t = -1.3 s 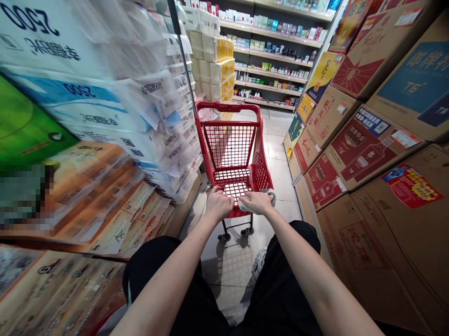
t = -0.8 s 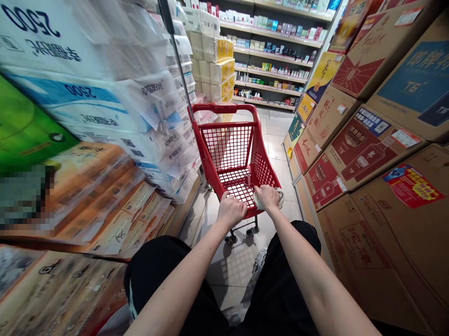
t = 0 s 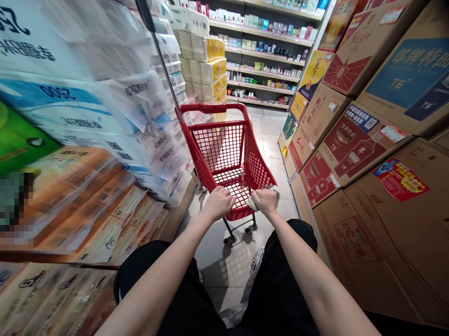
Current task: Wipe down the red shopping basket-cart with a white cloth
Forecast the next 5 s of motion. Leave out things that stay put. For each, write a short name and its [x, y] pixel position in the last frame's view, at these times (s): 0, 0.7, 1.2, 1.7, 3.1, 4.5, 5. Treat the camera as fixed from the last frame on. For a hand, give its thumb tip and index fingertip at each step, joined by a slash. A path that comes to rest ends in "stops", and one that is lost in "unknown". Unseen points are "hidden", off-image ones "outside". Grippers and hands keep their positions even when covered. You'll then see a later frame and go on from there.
red shopping basket-cart: [229, 166] [232, 165] [234, 165] [235, 165] [231, 167] [219, 168] [219, 169]
white cloth: [267, 197] [256, 205] [269, 200] [261, 206] [279, 196] [262, 187] [263, 186]
left hand: [236, 198]/[230, 203] [239, 191]/[234, 197] [246, 192]/[241, 197] [247, 192]/[243, 197] [247, 186]/[239, 182] [229, 180]/[221, 180] [231, 180]/[222, 181]
right hand: [254, 191]/[256, 199] [244, 207]/[245, 205] [264, 206]/[262, 200] [250, 211]/[253, 207] [267, 197]/[273, 196] [243, 185]/[248, 182] [250, 184]/[259, 181]

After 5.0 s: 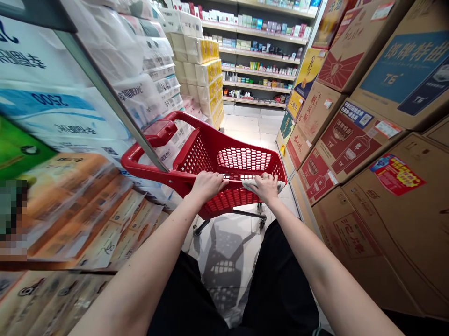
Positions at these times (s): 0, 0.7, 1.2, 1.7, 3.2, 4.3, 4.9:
red shopping basket-cart: [216, 170] [216, 169] [216, 169] [218, 169] [223, 167] [225, 167] [227, 166]
white cloth: [261, 186] [261, 185] [239, 183] [256, 183] [247, 179] [245, 181] [242, 180]
left hand: [228, 181]/[219, 182] [213, 174]/[204, 180] [215, 174]/[207, 180] [219, 173]/[210, 179] [218, 170]/[210, 175] [219, 172]/[212, 177] [221, 175]/[219, 176]
right hand: [248, 184]/[256, 180] [249, 183]/[257, 180] [228, 183]/[235, 180] [239, 182]/[247, 180] [231, 178]/[236, 176] [235, 183]/[236, 173] [227, 180]/[234, 176]

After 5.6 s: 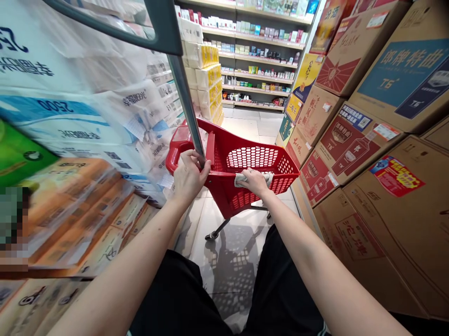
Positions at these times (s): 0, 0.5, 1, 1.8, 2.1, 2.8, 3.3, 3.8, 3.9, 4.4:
white cloth: [251, 180] [242, 178] [245, 177] [257, 186] [260, 184] [243, 175] [261, 176] [230, 176] [232, 175] [227, 170]
left hand: [208, 162]/[196, 153] [211, 160]/[198, 155] [214, 160]/[202, 158] [216, 161]/[205, 158] [217, 161]/[205, 159] [216, 160]/[206, 158] [213, 160]/[202, 158] [215, 164]/[206, 165] [212, 165]/[204, 171] [211, 162]/[201, 173]
right hand: [237, 181]/[243, 177] [227, 179]/[233, 170] [235, 183]/[237, 168] [235, 198]/[232, 194] [248, 189]/[247, 187] [241, 170]/[241, 169] [258, 170]/[258, 171] [228, 172]/[226, 169] [232, 171]/[230, 169] [220, 163]/[218, 164]

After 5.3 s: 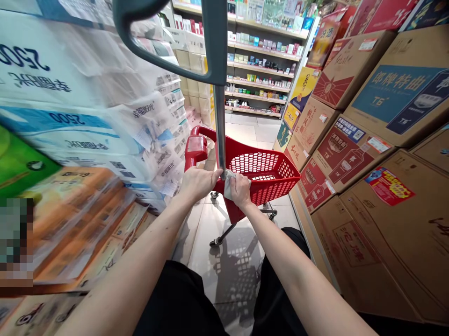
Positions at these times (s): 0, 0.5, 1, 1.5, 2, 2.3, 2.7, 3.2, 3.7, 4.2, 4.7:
red shopping basket-cart: [243, 171] [243, 170] [243, 175] [246, 180] [247, 180] [249, 180] [249, 177] [251, 179] [252, 177] [255, 177] [257, 176]
white cloth: [232, 185] [239, 183] [236, 187] [232, 192] [229, 183] [231, 184] [229, 170] [233, 176] [240, 175] [242, 177] [247, 176]
left hand: [220, 172]/[211, 181] [235, 171]/[224, 180] [225, 173]/[221, 181] [213, 170]/[211, 186] [213, 170]/[214, 187] [212, 171]/[219, 185] [211, 167]/[216, 164] [212, 168]/[215, 162] [218, 167]/[221, 161] [223, 169]/[229, 166] [240, 175]/[243, 174]
right hand: [232, 178]/[230, 179] [241, 179]/[240, 172] unknown

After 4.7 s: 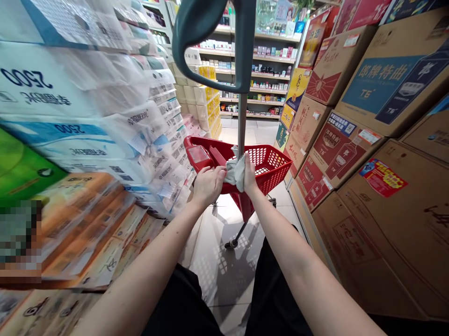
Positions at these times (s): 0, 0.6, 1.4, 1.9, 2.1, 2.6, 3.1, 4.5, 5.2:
red shopping basket-cart: [241, 173] [240, 169] [226, 168] [225, 167] [226, 168] [227, 168] [227, 167] [233, 170] [231, 171]
white cloth: [231, 173] [237, 171] [247, 168] [251, 168] [253, 169] [243, 177] [238, 179] [257, 175] [249, 176]
left hand: [223, 172]/[228, 172] [217, 169]/[219, 182] [231, 179]/[232, 182] [221, 167]/[225, 163] [222, 167]/[226, 163] [224, 167]/[226, 162] [226, 166]/[228, 161] [221, 163]/[218, 161] [224, 165]/[219, 164]

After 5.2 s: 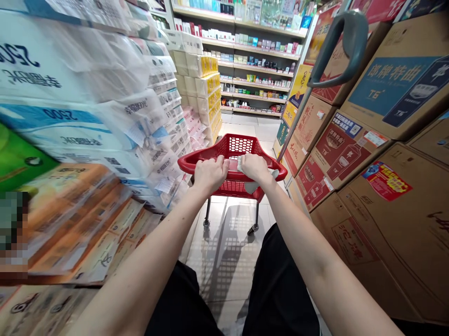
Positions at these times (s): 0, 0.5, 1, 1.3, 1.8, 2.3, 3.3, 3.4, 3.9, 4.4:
red shopping basket-cart: [234, 167] [232, 169] [229, 171] [227, 171] [225, 171] [228, 170] [232, 169] stops
white cloth: [253, 174] [250, 168] [244, 166] [242, 168] [244, 171] [248, 170] [249, 166] [248, 164] [252, 168] [248, 162]
left hand: [229, 161]/[222, 160] [229, 164]/[222, 163] [221, 162]/[219, 166] [220, 164]/[217, 168] [221, 164]/[217, 168] [220, 163]/[217, 171] [224, 163]/[218, 172] [218, 165]/[210, 174] [217, 164]/[212, 171] [224, 163]/[218, 171]
right hand: [243, 157]/[245, 163] [237, 157]/[241, 163] [235, 156]/[239, 162] [231, 157]/[235, 165] [231, 167]/[234, 158] [231, 164]/[235, 165] [238, 155]/[240, 161] [239, 153]/[242, 159] [229, 163]/[231, 158] [241, 150]/[242, 159]

